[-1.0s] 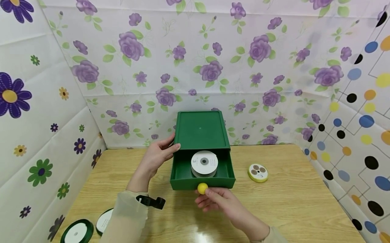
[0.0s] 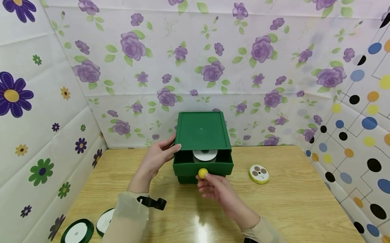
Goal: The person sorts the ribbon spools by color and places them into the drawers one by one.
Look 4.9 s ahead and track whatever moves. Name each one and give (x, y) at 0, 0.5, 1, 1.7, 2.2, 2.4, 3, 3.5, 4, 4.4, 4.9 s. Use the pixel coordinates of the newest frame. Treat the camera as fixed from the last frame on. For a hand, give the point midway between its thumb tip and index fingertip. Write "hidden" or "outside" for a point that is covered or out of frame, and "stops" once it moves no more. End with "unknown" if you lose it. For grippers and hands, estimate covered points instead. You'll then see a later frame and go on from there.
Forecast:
green top drawer with yellow knob: (203, 168) (203, 162) (203, 159) stops
green middle drawer with yellow knob: (202, 178) (202, 178) (202, 178) (202, 178) (202, 178) (202, 178) (202, 178) (202, 178) (202, 169) stops
right hand: (198, 175) (198, 168) (198, 165) (198, 162) (198, 160) (198, 161) (202, 170) stops

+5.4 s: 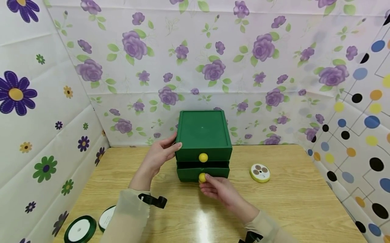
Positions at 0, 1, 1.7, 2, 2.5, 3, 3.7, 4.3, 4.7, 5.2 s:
green middle drawer with yellow knob: (203, 172) (203, 180) (203, 185) stops
right hand: (200, 177) (201, 193) (201, 204) (201, 205) (202, 206) (203, 207) (230, 204) (251, 176) (254, 170) (251, 170)

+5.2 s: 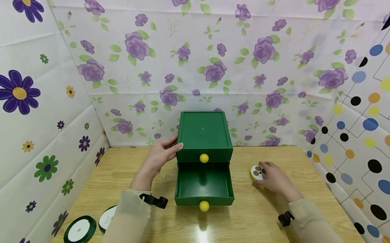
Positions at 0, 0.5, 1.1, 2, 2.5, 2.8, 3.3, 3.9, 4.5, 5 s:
yellow ribbon spool: (260, 173) (260, 173) (259, 173) (258, 174) (255, 175) (251, 173) (241, 173) (229, 177) (217, 179) (210, 179)
right hand: (251, 171) (251, 172) (252, 172) (251, 171) (248, 171) (244, 168) (233, 169) (222, 172) (210, 174) (203, 175)

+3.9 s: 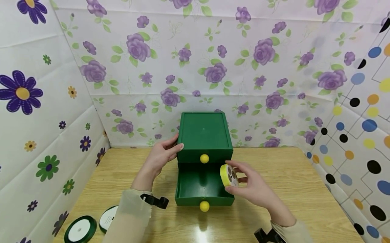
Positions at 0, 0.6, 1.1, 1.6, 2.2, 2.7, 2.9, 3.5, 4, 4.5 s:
yellow ribbon spool: (229, 177) (218, 179) (211, 179) (206, 180) stops
right hand: (222, 172) (211, 174) (204, 176) (198, 178) (198, 180) (197, 181) (197, 181) (197, 182) (197, 182) (199, 176)

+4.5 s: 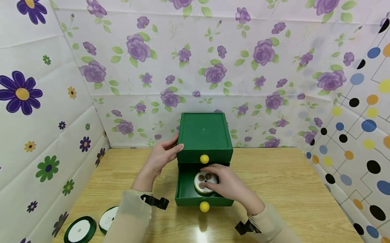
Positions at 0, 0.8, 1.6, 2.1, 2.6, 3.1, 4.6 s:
right hand: (199, 176) (201, 173) (230, 169) (229, 190) (227, 210) (216, 216) (198, 206)

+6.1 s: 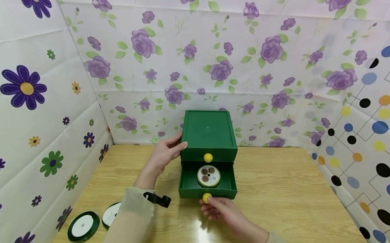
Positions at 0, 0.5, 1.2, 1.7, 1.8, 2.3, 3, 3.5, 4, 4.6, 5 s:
green middle drawer with yellow knob: (208, 182) (208, 181) (207, 179) (208, 177) (207, 176) (208, 174) (208, 171) (208, 169) stops
yellow ribbon spool: (208, 176) (208, 174) (209, 172) (209, 168) (209, 167) (209, 166) hidden hidden hidden hidden hidden
right hand: (201, 198) (200, 196) (201, 192) (202, 187) (202, 186) (202, 182) (202, 175) (203, 172) (203, 171) (211, 174) (237, 138)

